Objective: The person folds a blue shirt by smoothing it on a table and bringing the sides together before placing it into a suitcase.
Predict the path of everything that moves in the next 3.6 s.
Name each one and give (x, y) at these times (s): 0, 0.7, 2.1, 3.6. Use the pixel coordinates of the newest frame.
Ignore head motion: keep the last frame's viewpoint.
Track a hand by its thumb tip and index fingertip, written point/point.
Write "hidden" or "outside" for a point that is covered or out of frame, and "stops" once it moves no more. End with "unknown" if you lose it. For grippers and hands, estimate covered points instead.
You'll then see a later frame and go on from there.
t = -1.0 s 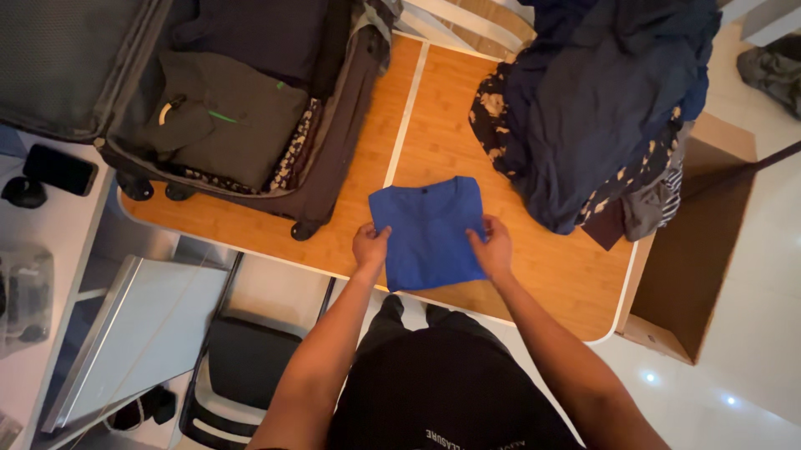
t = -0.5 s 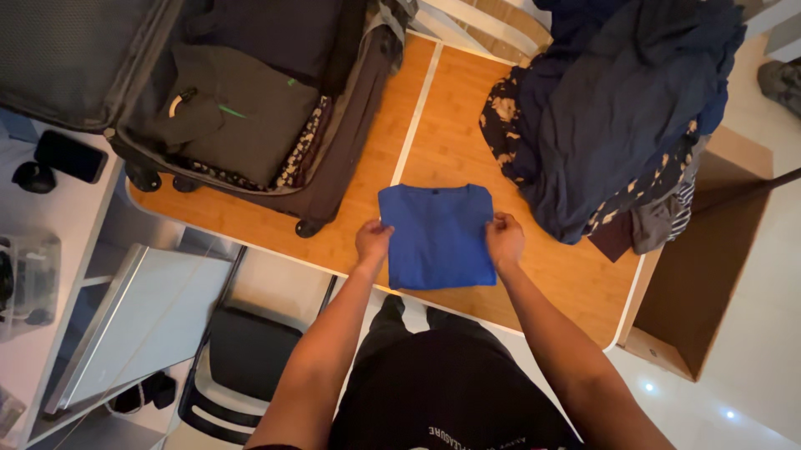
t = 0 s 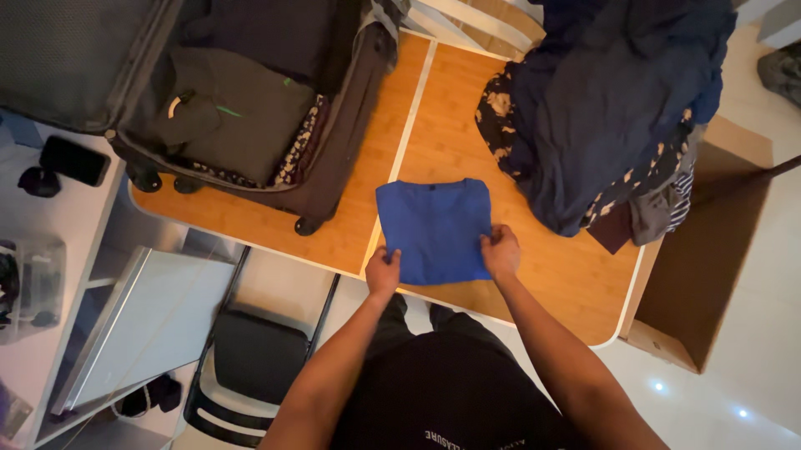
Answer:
folded blue shirt: (434, 231) (451, 229) (468, 236) (211, 108)
left hand: (399, 249)/(393, 252) (440, 257)/(438, 255) (452, 217)/(450, 197) (172, 89)/(144, 69)
right hand: (484, 236)/(491, 234) (464, 265)/(458, 272) (485, 255)/(489, 248) (245, 128)/(249, 110)

